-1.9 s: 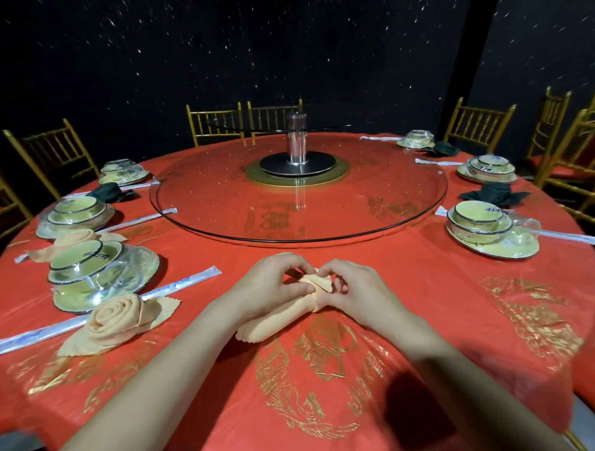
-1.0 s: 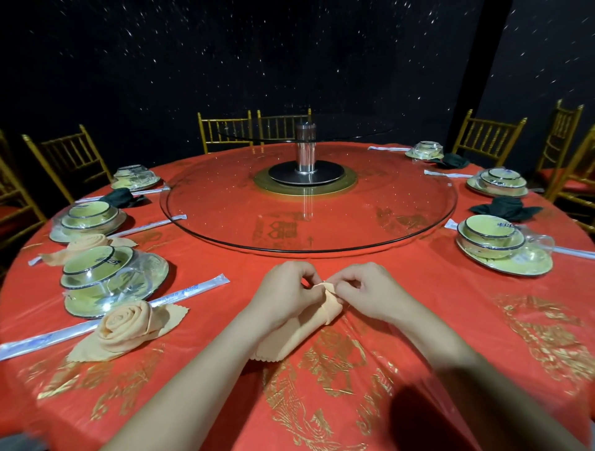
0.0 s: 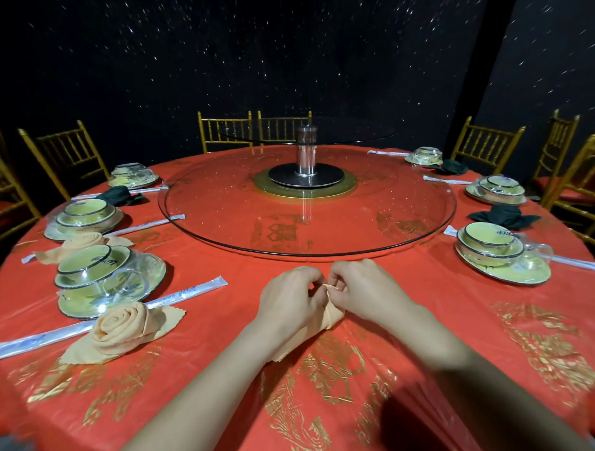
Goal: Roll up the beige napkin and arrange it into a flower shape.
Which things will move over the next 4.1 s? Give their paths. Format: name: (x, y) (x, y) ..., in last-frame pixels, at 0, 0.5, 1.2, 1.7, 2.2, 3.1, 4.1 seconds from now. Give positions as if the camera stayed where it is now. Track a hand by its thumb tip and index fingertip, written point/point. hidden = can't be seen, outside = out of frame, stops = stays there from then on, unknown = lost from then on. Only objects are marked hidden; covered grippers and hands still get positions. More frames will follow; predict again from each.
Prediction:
beige cloth napkin: (316, 322) (311, 327) (342, 298) (334, 292) (335, 293) (338, 302) (342, 314)
left hand: (323, 283)/(324, 284) (320, 288)/(319, 290) (330, 281)/(331, 278) (348, 328)/(329, 269) (344, 319)/(309, 257) (309, 279)/(318, 260) (299, 308)/(314, 288)
right hand: (329, 287)/(328, 286) (329, 287)/(327, 277) (358, 312)/(351, 309) (355, 311)/(362, 315) (362, 263)/(365, 263) (369, 280)/(367, 273) (364, 303)/(356, 279)

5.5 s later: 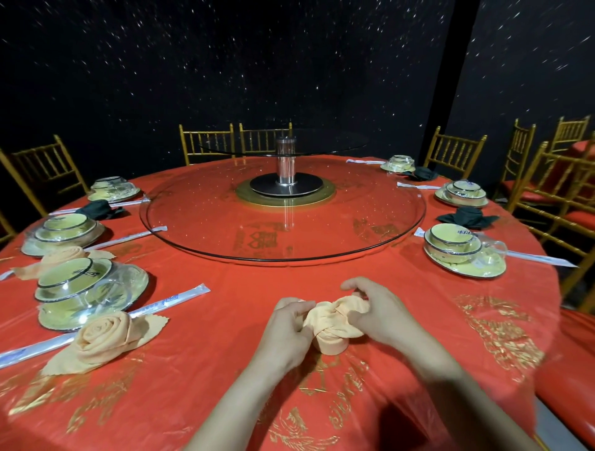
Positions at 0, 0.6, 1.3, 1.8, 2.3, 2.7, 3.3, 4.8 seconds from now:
beige cloth napkin: (332, 324) (329, 324) (331, 324) (340, 326) (338, 326) (325, 323) (334, 329) (313, 330)
left hand: (306, 320)/(314, 297) (302, 325)/(308, 300) (305, 326)/(311, 304) (310, 331)/(336, 297) (335, 346)/(337, 293) (317, 294)/(308, 318) (342, 327)/(330, 293) (283, 321)/(279, 302)
right hand: (345, 305)/(340, 296) (345, 300)/(349, 309) (347, 331)/(352, 332) (341, 349)/(351, 336) (341, 341)/(348, 320) (329, 296)/(334, 321) (347, 310)/(344, 308) (315, 351)/(310, 304)

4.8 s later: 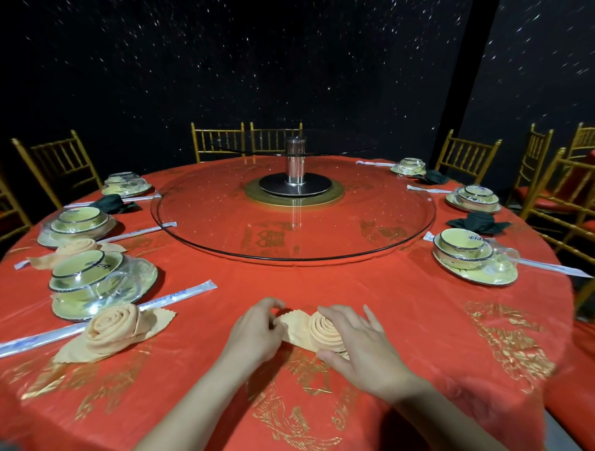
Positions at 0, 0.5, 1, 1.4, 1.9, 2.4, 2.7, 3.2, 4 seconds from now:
beige cloth napkin: (318, 331) (332, 332) (334, 331) (345, 329) (377, 321) (455, 292) (459, 295) (460, 296) (455, 291)
left hand: (288, 320)/(285, 302) (322, 317)/(297, 299) (330, 324)/(316, 325) (337, 317)/(321, 326) (371, 309)/(351, 293) (450, 280)/(434, 268) (451, 276)/(439, 263) (462, 297)/(468, 278) (420, 296)/(406, 263)
right hand: (319, 352)/(316, 305) (367, 313)/(383, 331) (362, 314)/(371, 307) (364, 310)/(372, 311) (388, 308)/(392, 314) (469, 282)/(474, 291) (475, 284)/(482, 292) (491, 308)/(490, 303) (477, 310)/(465, 282)

